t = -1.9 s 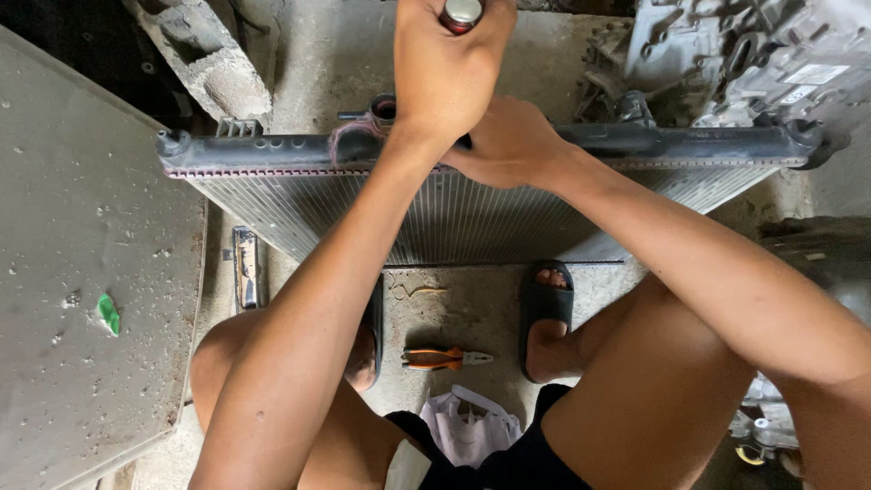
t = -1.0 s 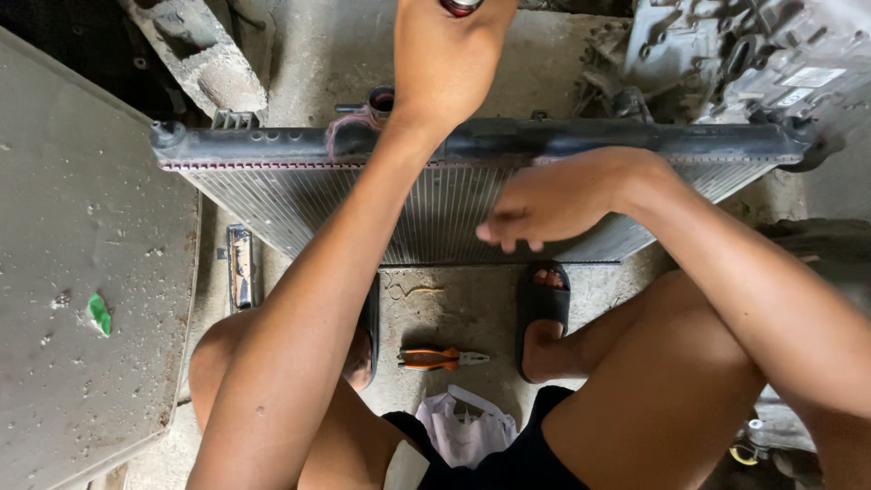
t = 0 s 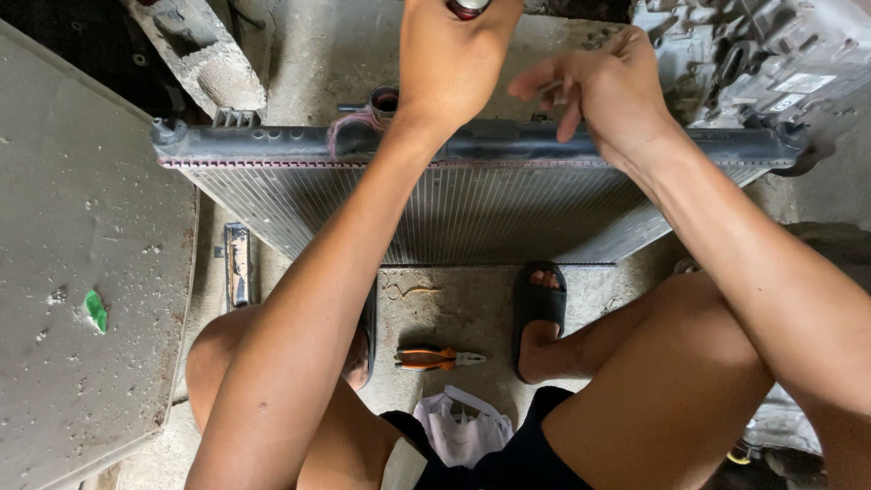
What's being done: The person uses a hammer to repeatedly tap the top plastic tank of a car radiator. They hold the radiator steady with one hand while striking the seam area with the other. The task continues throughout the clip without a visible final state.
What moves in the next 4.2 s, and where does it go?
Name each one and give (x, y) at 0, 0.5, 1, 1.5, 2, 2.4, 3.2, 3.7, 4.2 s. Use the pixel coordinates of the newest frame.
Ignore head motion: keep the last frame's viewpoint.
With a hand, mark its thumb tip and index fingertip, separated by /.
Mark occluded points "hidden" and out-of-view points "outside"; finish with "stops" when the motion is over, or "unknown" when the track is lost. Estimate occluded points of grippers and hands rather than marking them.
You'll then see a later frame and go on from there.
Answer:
red and black screwdriver: (465, 10) (459, 6) (466, 5) (468, 13) (472, 8) outside outside outside (449, 121)
left hand: outside/(490, 11) outside/(482, 16) outside/(478, 16) outside/(485, 27) outside/(488, 25) outside/(482, 15) outside/(461, 24) outside/(483, 5) outside/(490, 10)
right hand: (561, 62)/(565, 101) (554, 107)/(546, 105) (499, 225)/(486, 242) (495, 276)/(503, 324) (618, 12)/(616, 92) (449, 143)/(452, 95) (415, 136)/(431, 107) (421, 132)/(436, 126) (427, 124)/(456, 132)

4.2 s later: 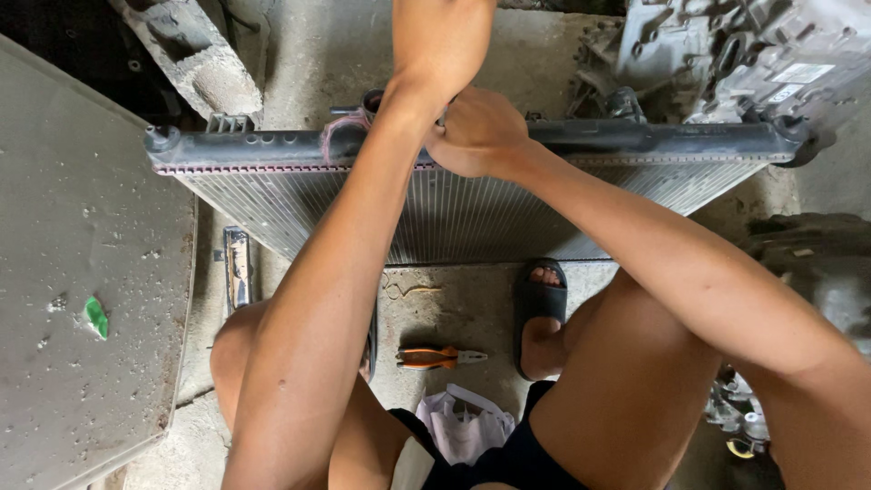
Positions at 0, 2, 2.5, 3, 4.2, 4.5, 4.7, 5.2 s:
red and black screwdriver: (442, 117) hidden hidden (443, 94) (407, 22) outside outside outside
car radiator with black plastic tank: (476, 192) (473, 192) (472, 189) (476, 184) (453, 160) stops
right hand: (421, 121)/(449, 128) (413, 108)/(448, 124) (413, 98)/(442, 118) (407, 106)/(462, 138) (438, 39)/(391, 82) (466, 12)/(415, 27) (459, 35)/(414, 43) (432, 41)/(410, 17)

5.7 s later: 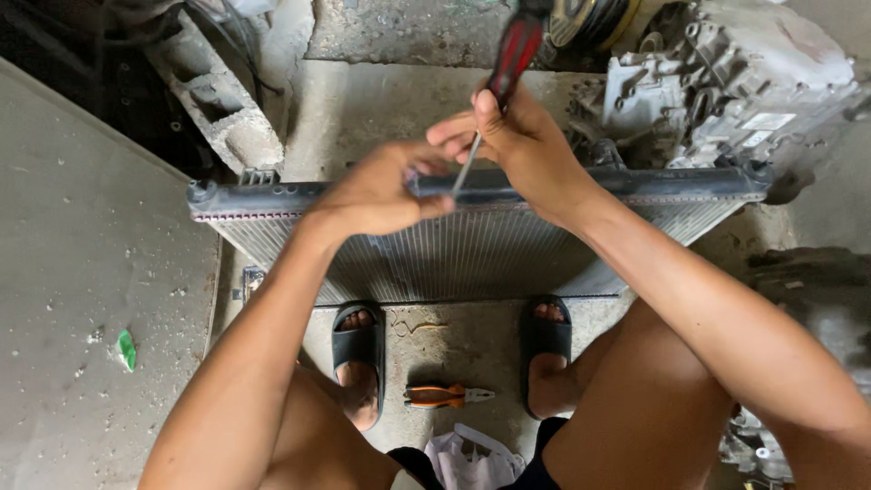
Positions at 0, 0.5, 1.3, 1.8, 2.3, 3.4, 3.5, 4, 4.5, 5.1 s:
red and black screwdriver: (499, 88) (489, 134) (455, 226) (463, 192) (464, 144) (496, 239) (493, 210) (498, 177) (465, 227) (464, 210)
car radiator with black plastic tank: (476, 237) (482, 235) (480, 233) (461, 235) (479, 256) (475, 269) (479, 268) (488, 265) stops
left hand: (451, 192)/(453, 159) (445, 209)/(447, 207) (438, 223)/(447, 161) (449, 213)/(434, 173) (459, 233)/(434, 208) (456, 258)/(444, 214) (461, 258)/(444, 216) (465, 259)/(455, 212) (480, 270)/(477, 138) (506, 224)/(498, 220)
right hand: (482, 100)/(468, 112) (456, 156)/(472, 109) (432, 244)/(447, 214) (433, 206)/(450, 186) (432, 152)/(448, 136) (458, 250)/(470, 235) (459, 223)/(472, 209) (478, 170)/(494, 157) (440, 245)/(450, 212) (503, 219)/(493, 177)

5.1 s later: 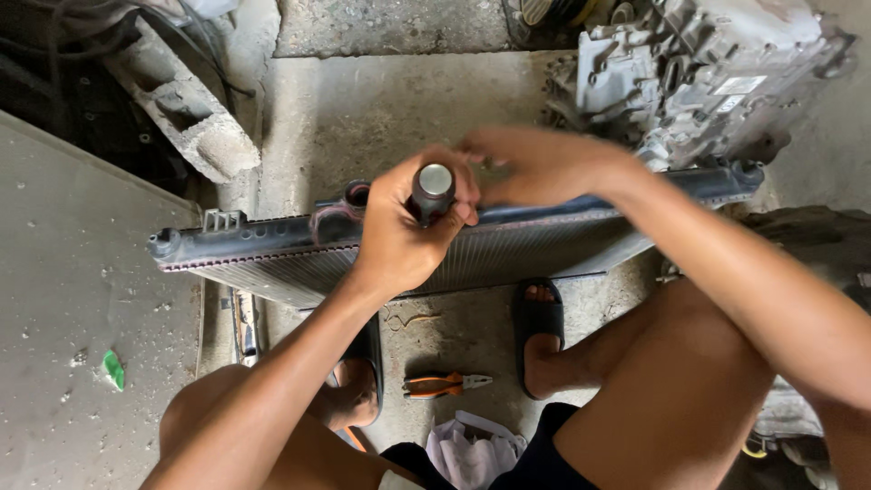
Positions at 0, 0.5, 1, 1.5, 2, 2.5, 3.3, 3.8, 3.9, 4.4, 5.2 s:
red and black screwdriver: (431, 195) (412, 185) (427, 250) (384, 184) (383, 127) (387, 108) (387, 90) (429, 144) (431, 145) (424, 114) (419, 73)
left hand: (476, 205)/(465, 201) (469, 173)/(452, 195) (465, 210)/(440, 246) (424, 158)/(413, 184) (419, 106)/(414, 149) (421, 94)/(418, 135) (420, 79)/(420, 122) (463, 121)/(457, 157) (467, 120)/(457, 158) (457, 103)/(444, 145) (450, 64)/(443, 114)
right hand: (475, 201)/(463, 160) (434, 238)/(458, 205) (452, 228)/(446, 187) (429, 226)/(444, 191) (424, 221)/(429, 182) (428, 218)/(438, 181) (427, 215)/(447, 187) (456, 217)/(473, 206) (458, 214)/(472, 205) (441, 214)/(475, 209) (431, 204)/(448, 186)

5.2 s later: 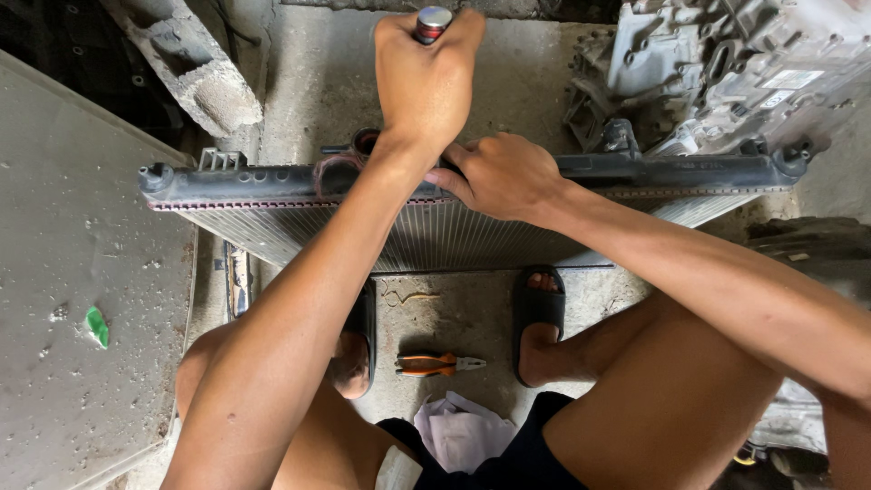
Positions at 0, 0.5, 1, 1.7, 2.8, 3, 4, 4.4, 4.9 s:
red and black screwdriver: (430, 29) (430, 21) (436, 43) (419, 157) (432, 111) (428, 106) (436, 81) (445, 109) (365, 112)
car radiator with black plastic tank: (474, 220) (471, 222) (466, 228) (470, 235) (471, 234) (465, 234) (466, 235) (459, 240) (456, 238)
left hand: (466, 21)/(452, 79) (467, 8)/(456, 67) (473, 37)/(458, 82) (467, 129)/(447, 161) (476, 92)/(446, 140) (476, 85)/(451, 130) (466, 69)/(456, 109) (477, 103)/(466, 136) (422, 90)/(409, 142)
right hand: (431, 178)/(451, 161) (431, 178)/(461, 170) (433, 183)/(464, 168) (462, 199)/(465, 177) (458, 192)/(476, 186) (451, 193)/(470, 179) (431, 191)/(480, 191) (441, 208)/(461, 185) (462, 156)/(483, 135)

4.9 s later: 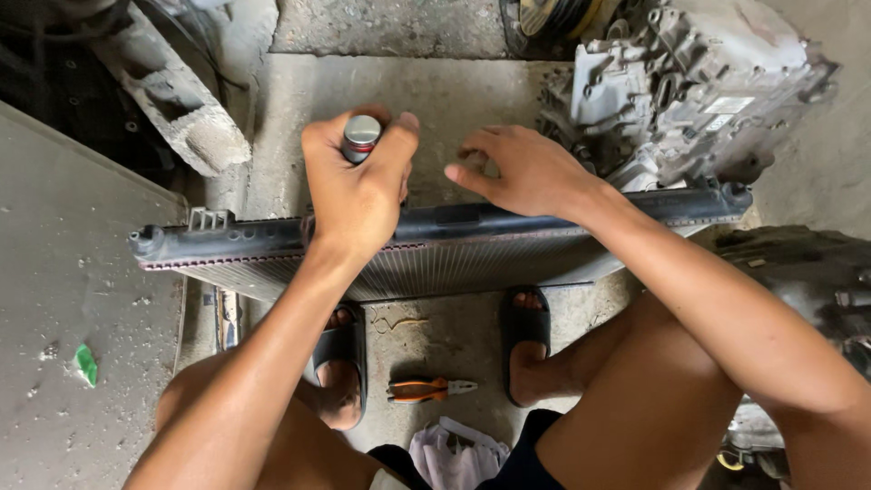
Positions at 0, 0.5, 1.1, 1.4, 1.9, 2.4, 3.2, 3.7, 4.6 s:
red and black screwdriver: (359, 140) (402, 160) (434, 219) (447, 234) (431, 165) (473, 176) (450, 177) (453, 149) (453, 165)
car radiator with black plastic tank: (449, 253) (452, 254) (466, 267) (461, 262) (454, 260) (466, 260) (468, 279) (468, 285) (478, 280)
left hand: (411, 118)/(401, 166) (448, 135)/(441, 171) (471, 190)/(455, 220) (485, 205)/(468, 220) (473, 143)/(453, 173) (505, 157)/(483, 181) (493, 156)/(476, 186) (494, 147)/(474, 181) (498, 148)/(480, 186)
right hand: (450, 179)/(469, 160) (462, 208)/(459, 170) (461, 246)/(451, 226) (452, 253)/(444, 234) (441, 219)/(439, 196) (434, 213)/(431, 193) (461, 226)/(464, 210) (444, 234)/(460, 215) (445, 229)/(446, 204)

